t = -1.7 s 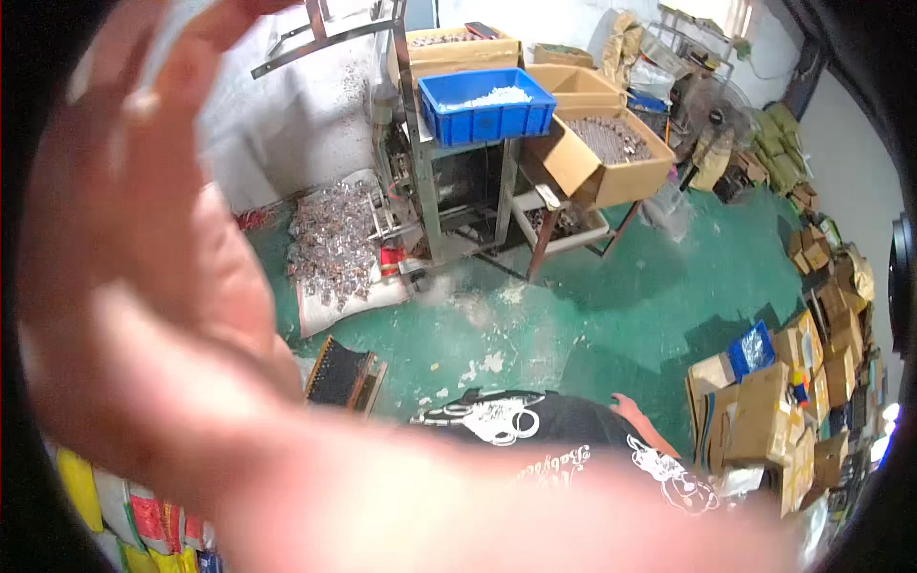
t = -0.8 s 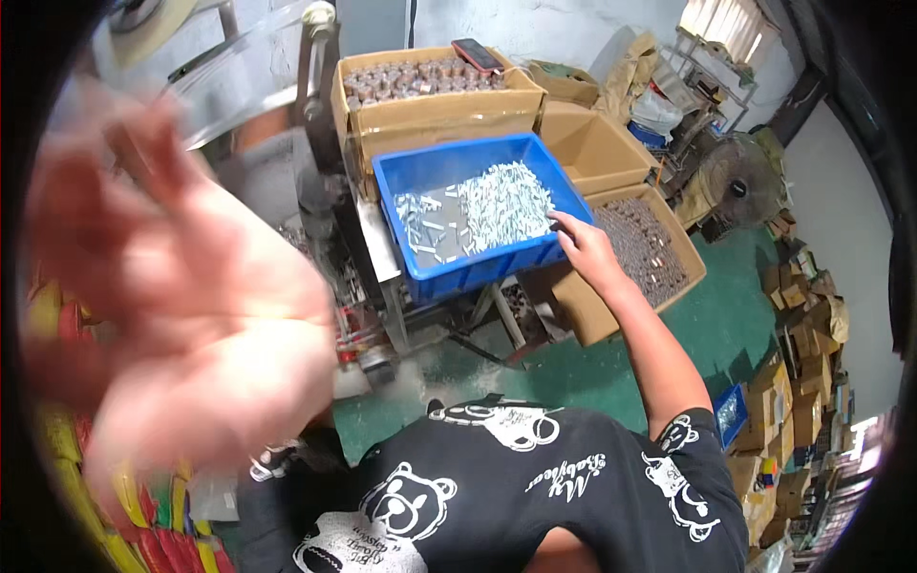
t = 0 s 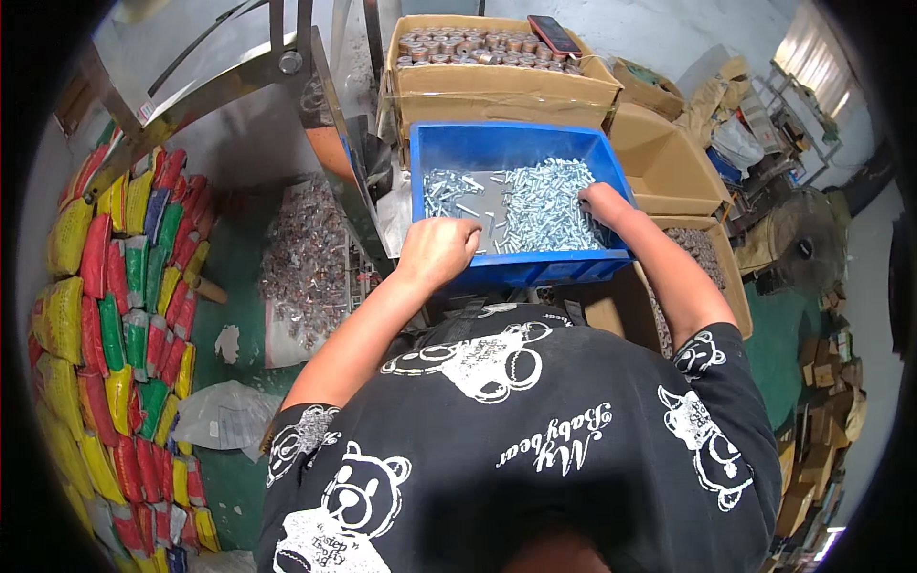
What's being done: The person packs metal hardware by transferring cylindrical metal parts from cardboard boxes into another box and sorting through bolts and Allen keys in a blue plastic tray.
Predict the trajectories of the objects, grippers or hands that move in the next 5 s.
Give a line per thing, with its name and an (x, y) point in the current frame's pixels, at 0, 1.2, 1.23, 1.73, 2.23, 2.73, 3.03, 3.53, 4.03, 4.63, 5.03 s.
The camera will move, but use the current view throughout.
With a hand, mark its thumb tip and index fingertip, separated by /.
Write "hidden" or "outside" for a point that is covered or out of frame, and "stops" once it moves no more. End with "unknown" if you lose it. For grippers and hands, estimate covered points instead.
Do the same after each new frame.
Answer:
handful of small metal cylinders: hidden hidden hidden hidden (704, 289) (696, 301) (710, 243) hidden hidden hidden (626, 175)
bunch of bolts and Allen key: (585, 202) (389, 127) (385, 135) hidden hidden hidden hidden hidden hidden hidden hidden
left hand: (476, 236)/(475, 231) (477, 241)/(474, 240) (474, 241)/(472, 239) (452, 233)/(452, 228) (439, 236)/(437, 231) (442, 241)/(441, 236) (441, 245)/(442, 241) (429, 259)/(430, 254) (433, 261)/(430, 257) (430, 265)/(430, 260) (420, 267)/(422, 263)
right hand: (582, 209)/(584, 203) (402, 118)/(406, 105) (407, 118)/(407, 102) (685, 256)/(683, 252) (694, 292)/(698, 291) (681, 299)/(690, 295) (717, 224)/(711, 224) (636, 201)/(633, 201) (610, 234)/(601, 232) (613, 236)/(612, 230) (627, 172)/(627, 181)

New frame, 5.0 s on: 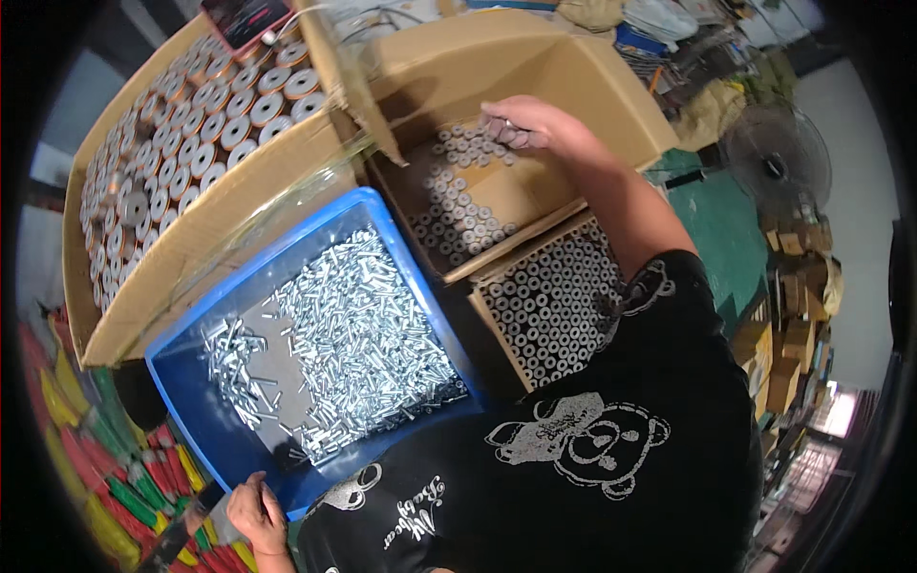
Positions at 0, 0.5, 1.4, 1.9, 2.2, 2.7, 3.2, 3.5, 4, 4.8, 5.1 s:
handful of small metal cylinders: (504, 132) (646, 264) hidden hidden hidden hidden hidden hidden hidden hidden hidden
handful of small metal cylinders: hidden hidden hidden hidden (621, 292) hidden hidden hidden (517, 107) hidden hidden
left hand: (259, 485)/(258, 475) (247, 463)/(247, 453) (255, 465)/(254, 457) (254, 466)/(252, 457) (260, 469)/(258, 461) (265, 472)/(265, 465) (270, 474)/(266, 467) (273, 473)/(270, 468) (275, 474)/(272, 472) (288, 465)/(284, 464) (291, 454)/(287, 452)
right hand: (504, 130)/(508, 139) (647, 256)/(640, 261) (615, 305)/(622, 304) (599, 300)/(613, 300) (612, 287)/(618, 291) (441, 125)/(446, 121) (463, 178)/(466, 176) (450, 177)/(453, 181) (494, 86)/(493, 102) (166, 115)/(179, 97) (102, 158)/(115, 144)

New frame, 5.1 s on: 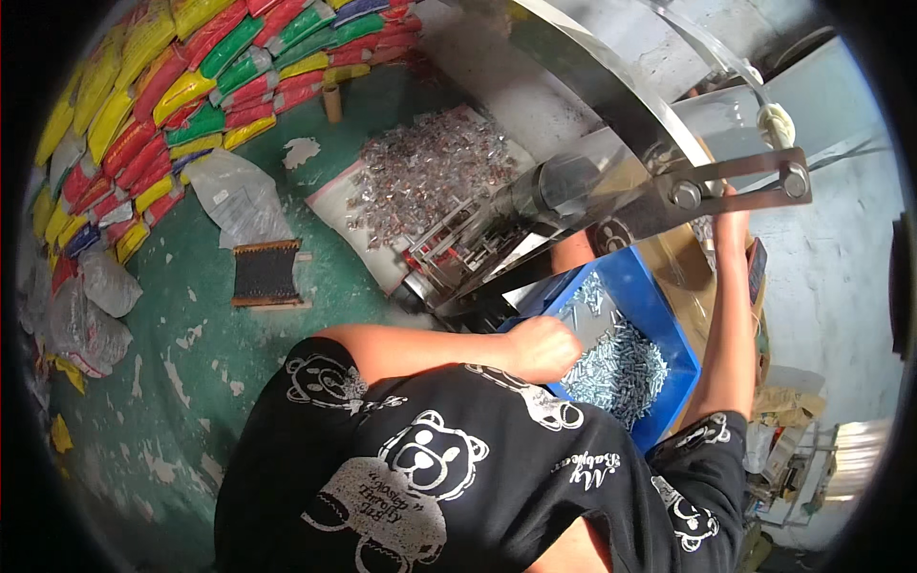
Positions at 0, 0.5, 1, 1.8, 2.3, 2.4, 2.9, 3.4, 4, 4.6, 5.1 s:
handful of small metal cylinders: hidden hidden hidden hidden hidden hidden hidden (608, 531) (630, 513) hidden hidden
bunch of bolts and Allen key: hidden hidden (613, 356) (607, 300) (607, 304) (603, 286) hidden hidden hidden hidden hidden
left hand: (560, 363)/(550, 356) (557, 346)/(549, 340) (552, 339)/(549, 334) (559, 344)/(549, 339) (566, 355)/(557, 352) (565, 355)/(555, 352) (553, 343)/(551, 335) (550, 325)/(550, 320) (541, 330)/(542, 326) (535, 344)/(541, 340) (540, 346)/(544, 341)
right hand: (708, 192)/(706, 194) (623, 263)/(622, 250) (608, 368)/(605, 365) (609, 301)/(605, 303) (607, 294)/(606, 307) (602, 276)/(601, 291) (662, 374)/(658, 362) (608, 528)/(611, 527) (643, 511)/(641, 509) (634, 371)/(631, 372) (639, 368)/(638, 369)

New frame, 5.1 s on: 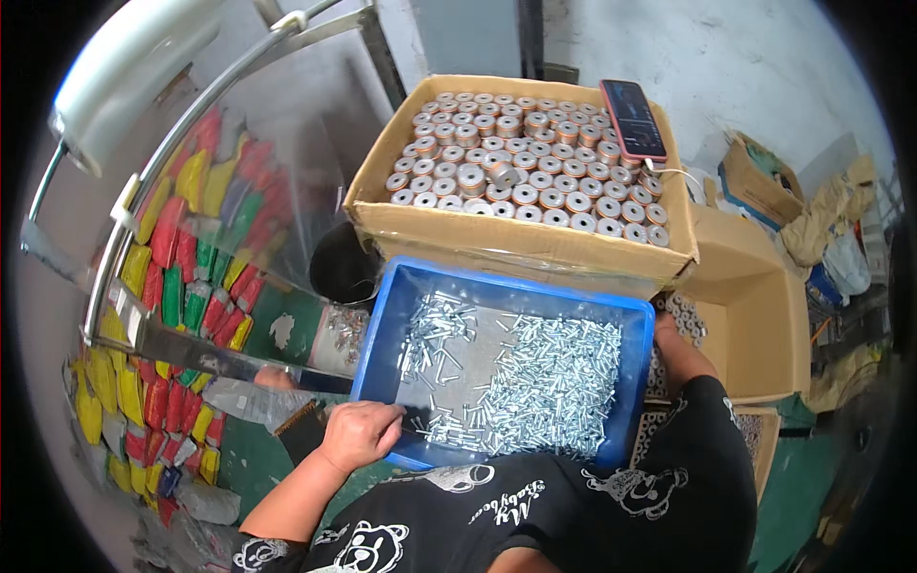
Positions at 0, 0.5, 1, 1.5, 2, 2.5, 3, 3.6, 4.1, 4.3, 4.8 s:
large cylindrical metal part: (503, 173) (503, 173) (377, 208) hidden hidden hidden hidden hidden hidden hidden hidden
bunch of bolts and Allen key: hidden hidden hidden hidden (559, 354) (573, 361) (492, 304) (480, 333) hidden hidden hidden
left hand: (395, 424)/(396, 418) (402, 423)/(397, 422) (407, 421)/(398, 422) (403, 418)/(399, 415) (397, 409)/(399, 400) (404, 410)/(405, 402) (422, 418)/(417, 416) (421, 424)/(414, 425) (415, 422)/(409, 422) (403, 416)/(405, 406) (393, 403)/(394, 394)
right hand: (642, 304)/(643, 304) (593, 189)/(584, 163) (368, 230)/(382, 201) (520, 354)/(520, 334) (565, 367)/(560, 362) (571, 359)/(568, 352) (479, 309)/(491, 305) (476, 334)/(487, 342) (426, 286)/(430, 265) (604, 372)/(595, 356) (701, 456)/(702, 452)

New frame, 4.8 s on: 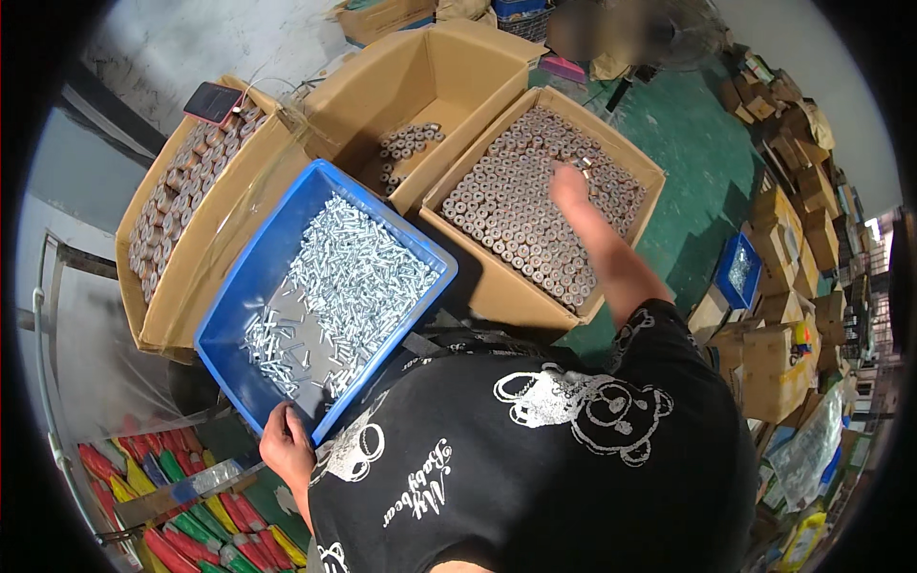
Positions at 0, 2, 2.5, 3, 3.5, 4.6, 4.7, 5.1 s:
left hand: (287, 412)/(284, 407) (308, 406)/(306, 408) (309, 395)/(310, 395) (294, 404)/(291, 400) (291, 413)/(289, 409) (299, 401)/(301, 404) (301, 402)/(304, 406) (308, 400)/(309, 403)
right hand: (556, 177)/(554, 174) (181, 227)/(164, 222) (161, 354)/(161, 345) (361, 276)/(339, 272) (351, 285)/(347, 287) (294, 298)/(297, 295) (302, 297)/(307, 295) (293, 287)/(297, 281)

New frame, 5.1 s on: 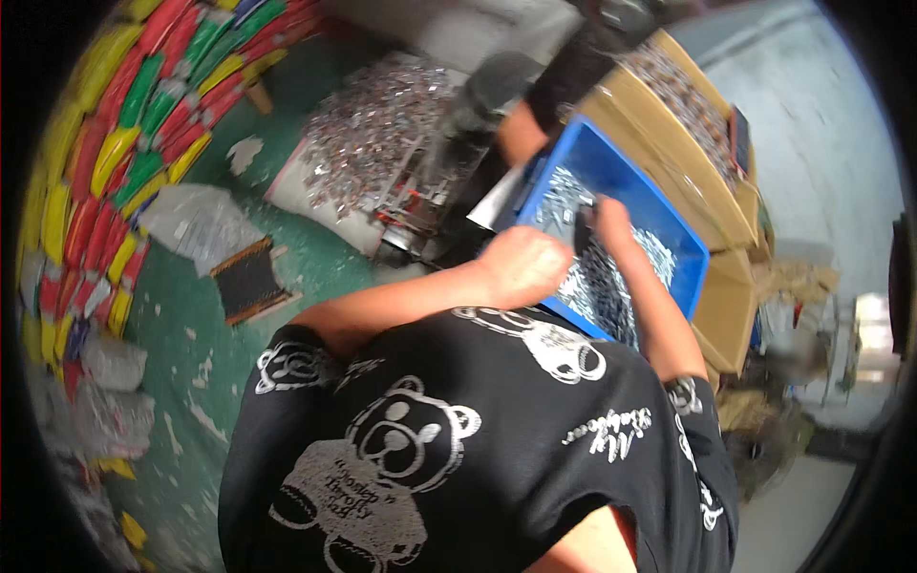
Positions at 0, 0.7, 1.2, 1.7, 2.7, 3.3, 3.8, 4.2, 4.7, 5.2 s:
handful of small metal cylinders: hidden hidden (661, 414) (670, 367) (677, 266) hidden hidden hidden hidden hidden
left hand: (559, 272)/(549, 268) (544, 261)/(537, 256) (536, 242)/(534, 234) (522, 238)/(520, 231) (520, 247)/(523, 242) (531, 263)/(534, 257) (539, 264)/(535, 261) (541, 263)/(527, 263) (544, 257)/(533, 255) (534, 245)/(531, 240)
right hand: (590, 209)/(593, 211) (659, 242)/(651, 231) (660, 412)/(661, 409) (666, 408)/(667, 417) (678, 269)/(675, 274) (658, 277)/(659, 282) (694, 113)/(698, 97) (623, 73)/(629, 60) (581, 177)/(581, 152) (617, 267)/(611, 258)

